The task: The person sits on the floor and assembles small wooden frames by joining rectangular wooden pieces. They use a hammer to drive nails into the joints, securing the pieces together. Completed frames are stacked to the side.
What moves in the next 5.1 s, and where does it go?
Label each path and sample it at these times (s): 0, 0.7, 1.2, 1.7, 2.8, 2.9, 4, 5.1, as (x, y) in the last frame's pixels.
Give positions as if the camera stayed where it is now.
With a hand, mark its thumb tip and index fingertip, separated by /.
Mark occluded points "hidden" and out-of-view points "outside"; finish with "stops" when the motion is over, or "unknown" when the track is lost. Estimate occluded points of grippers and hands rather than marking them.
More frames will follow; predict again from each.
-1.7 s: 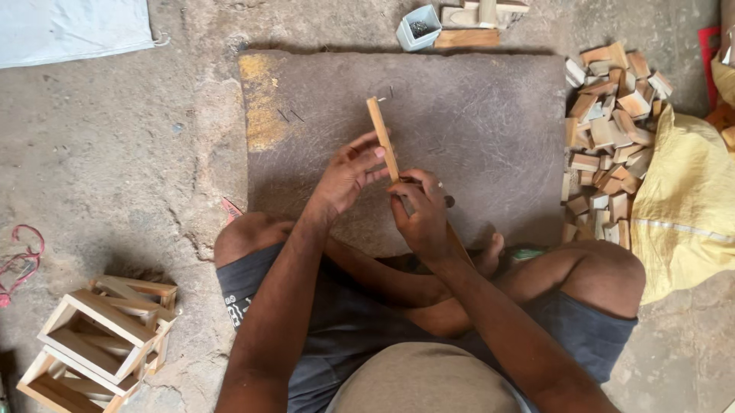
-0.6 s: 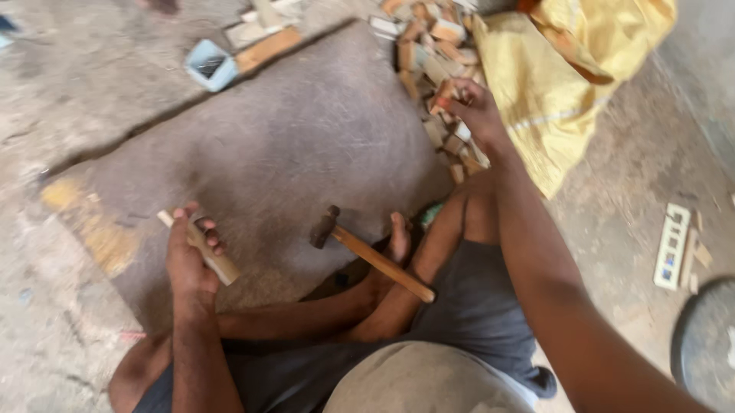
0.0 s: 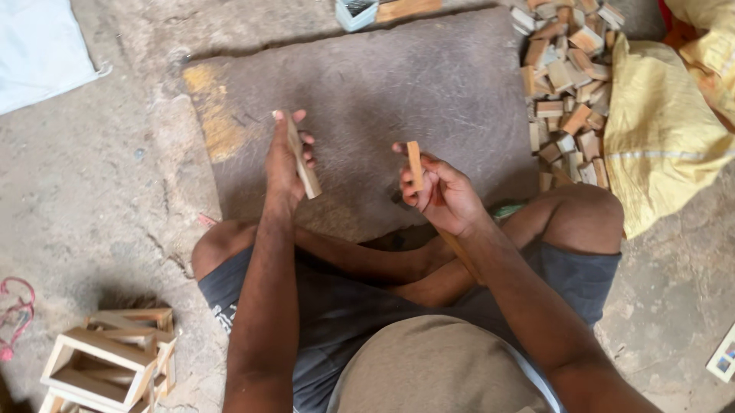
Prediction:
hammer with wooden handle: (455, 245) hidden hidden hidden (391, 189) (395, 191) (440, 238) (440, 238)
long pale wooden slat: (300, 156) (303, 157) (316, 172) (315, 173) (310, 173) (312, 185) (323, 175) (300, 171)
short orange-brown wooden block: (415, 166) (378, 165) (351, 170) (347, 170) hidden hidden (291, 155) hidden
short wooden block: hidden hidden hidden hidden hidden hidden (549, 121) (338, 167)
left hand: (276, 116)/(304, 115) (291, 120)/(297, 108) (354, 179)/(346, 151) (351, 177)/(349, 151) (352, 178)/(345, 157) (352, 180)/(338, 157) (295, 149)/(276, 135) (342, 175)/(333, 148)
right hand: (427, 157)/(397, 145) (372, 165)/(372, 146) (356, 175)/(351, 155) (352, 177)/(349, 156) (407, 221)/(413, 203) (411, 227)/(416, 211) (552, 131)/(557, 123) (345, 180)/(341, 156)

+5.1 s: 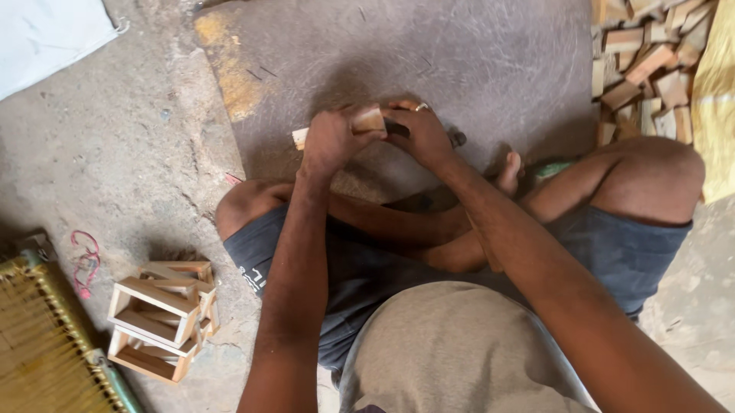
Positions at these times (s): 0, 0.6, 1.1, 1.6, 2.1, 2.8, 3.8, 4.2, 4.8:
hammer with wooden handle: (480, 224) (480, 224) (465, 168) (458, 150) (461, 205) (461, 205) (461, 205) (449, 207) (455, 196)
long pale wooden slat: (339, 128) (345, 134) (342, 137) (345, 133) (372, 135) (377, 134) (377, 134) hidden hidden
short wooden block: (378, 124) (384, 128) (382, 134) (395, 132) (409, 130) (406, 125) (406, 125) (396, 128) (396, 125)
long light wooden slat: hidden hidden hidden hidden outside outside (356, 110) (362, 129) (371, 125)
left hand: (380, 134)/(370, 104) (389, 137)/(388, 110) (390, 143)/(385, 111) (390, 145)/(387, 106) (343, 147)/(342, 113) (349, 104)/(337, 74) (378, 119)/(371, 91) (402, 145)/(399, 112) (403, 137)/(401, 107)
right hand: (383, 139)/(379, 113) (384, 161)/(386, 125) (463, 202)/(472, 176) (452, 179)/(464, 167) outside (512, 6)/outside (441, 215)/(437, 195) (439, 187)/(449, 164) (443, 185)/(452, 181)

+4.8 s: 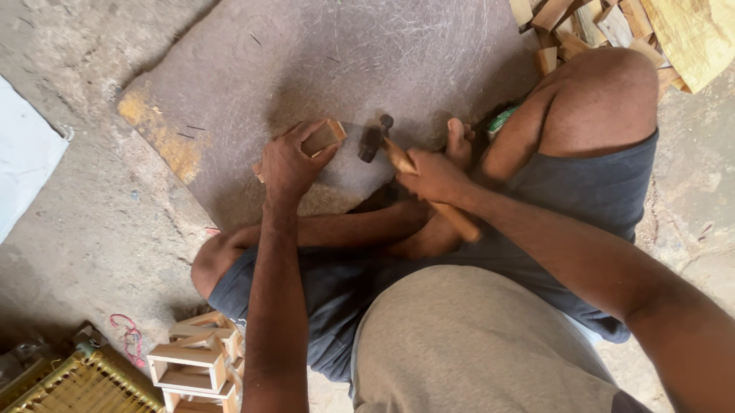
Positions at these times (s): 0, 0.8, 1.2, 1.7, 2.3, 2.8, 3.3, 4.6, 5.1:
hammer with wooden handle: (419, 178) (380, 157) (427, 170) (405, 148) (385, 138) (354, 125) (407, 126) (405, 164) (443, 193)
long light wooden slat: (299, 150) (296, 165) (283, 156) hidden hidden hidden hidden hidden hidden
left hand: (335, 148)/(322, 121) (343, 151)/(301, 93) (249, 145)/(240, 126) (323, 137)/(305, 107) (317, 138)/(306, 118) (318, 137)/(304, 116) (318, 146)/(285, 91) (178, 203)/(172, 199) (290, 133)/(281, 115)
right hand: (396, 177)/(407, 167) (380, 168)/(383, 147) (409, 175)/(423, 173) (387, 158)/(403, 159) (375, 152)/(382, 146) (365, 150)/(368, 123) (400, 156)/(404, 143) (367, 165)/(364, 135) (351, 33)/(355, 18)

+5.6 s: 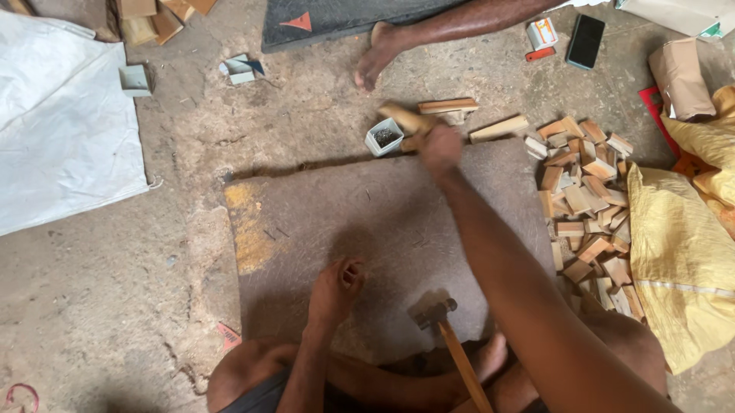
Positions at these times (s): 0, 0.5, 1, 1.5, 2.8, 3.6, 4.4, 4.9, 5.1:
hammer with wooden handle: (459, 358) (459, 358) (459, 358) (459, 358) (459, 358) (466, 380) (440, 320) (456, 349) (453, 378)
long tan wooden slat: (409, 119) (447, 312) (349, 269) (353, 277) (345, 283) (351, 295) (345, 292) (351, 275) (358, 258)
short brown wooden block: hidden hidden (593, 250) (627, 246) (381, 280) (384, 290) (349, 257) (325, 236) (322, 248)
left hand: (365, 275)/(362, 260) (439, 317)/(432, 288) (338, 236)/(348, 224) (322, 245)/(358, 240) (384, 289)/(377, 261) (382, 300)/(380, 278) (382, 298)/(371, 281) (316, 255)/(315, 250) (325, 256)/(312, 263)
right hand: (420, 131)/(432, 121) (453, 307)/(453, 285) (600, 244)/(605, 259) (599, 237)/(612, 238) (384, 295)/(383, 274) (436, 342)/(448, 312) (445, 351)/(451, 330) (450, 366)/(456, 357) (505, 321)/(511, 311)

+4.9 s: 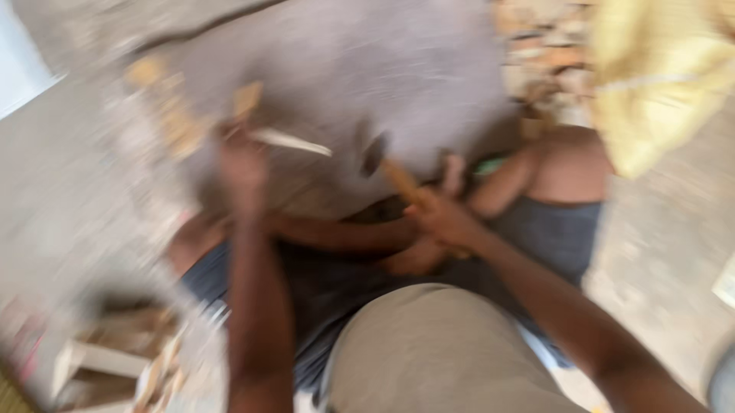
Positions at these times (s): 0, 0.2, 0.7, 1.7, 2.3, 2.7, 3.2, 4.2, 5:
hammer with wooden handle: (411, 193) (411, 219) (411, 219) (411, 219) (411, 219) (411, 219) (407, 220) (372, 150) (403, 218)
long tan wooden slat: (289, 141) (304, 126) (309, 134) (232, 141) (276, 159) (278, 159) (279, 162) (279, 159) (292, 154)
short brown wooden block: (247, 101) (260, 121) (270, 131) (283, 166) hidden hidden hidden hidden (258, 164)
short wooden block: hidden hidden (561, 61) (371, 127) (315, 146) (318, 146) (319, 150) hidden (331, 139)
left hand: (242, 124)/(242, 121) (265, 129)/(256, 140) (269, 118)/(249, 107) (200, 113)/(209, 95) (320, 161)/(306, 133) (318, 158)/(311, 132) (316, 160)/(309, 138) (321, 162)/(307, 136) (276, 142)/(263, 131)
right hand: (405, 209)/(414, 201) (458, 155)/(467, 146) (577, 54)/(569, 67) (376, 142)/(376, 110) (324, 160)/(315, 136) (321, 159)/(315, 138) (370, 186)/(381, 158) (380, 180)/(389, 170) outside

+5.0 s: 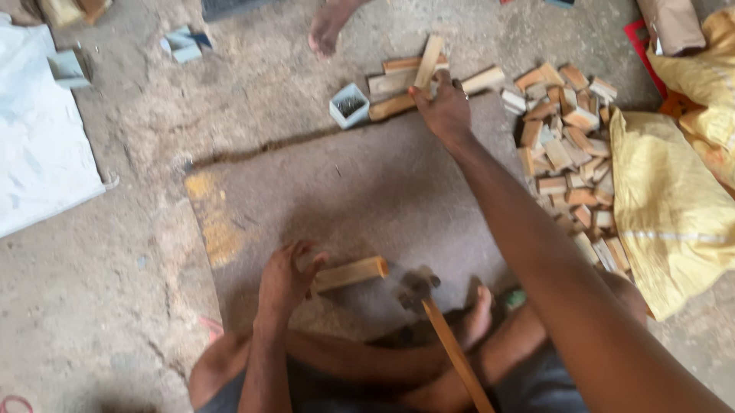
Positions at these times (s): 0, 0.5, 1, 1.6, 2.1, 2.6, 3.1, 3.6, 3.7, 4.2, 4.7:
hammer with wooden handle: (450, 344) (450, 344) (450, 344) (445, 343) (451, 330) (425, 283) (446, 307) (436, 286) (433, 290) (459, 294) (480, 331)
long tan wooden slat: (348, 275) (348, 275) (348, 275) hidden hidden hidden hidden (337, 260) (337, 263) (338, 259) (342, 260)
long pale wooden slat: (428, 63) (466, 115) (373, 281) (339, 273) (336, 275) (339, 272) (327, 262) hidden hidden hidden hidden
left hand: (326, 260)/(313, 245) (324, 243)/(312, 230) (359, 262)/(367, 239) (379, 276)/(369, 251) (373, 275)/(365, 251) (377, 277)/(361, 232) (296, 269)/(286, 252) (378, 265)/(368, 245) (377, 264)/(367, 245) (376, 263)/(365, 242) (377, 265)/(365, 213)
right hand: (411, 96)/(438, 80) (486, 149)/(466, 146) (397, 299)/(387, 292) (423, 315)/(424, 290) (427, 321)/(432, 307) (427, 303)/(433, 288) (435, 317)/(445, 319) (424, 300)/(430, 305) (422, 301)/(426, 303) (449, 319)/(447, 295) (436, 316)/(438, 291)

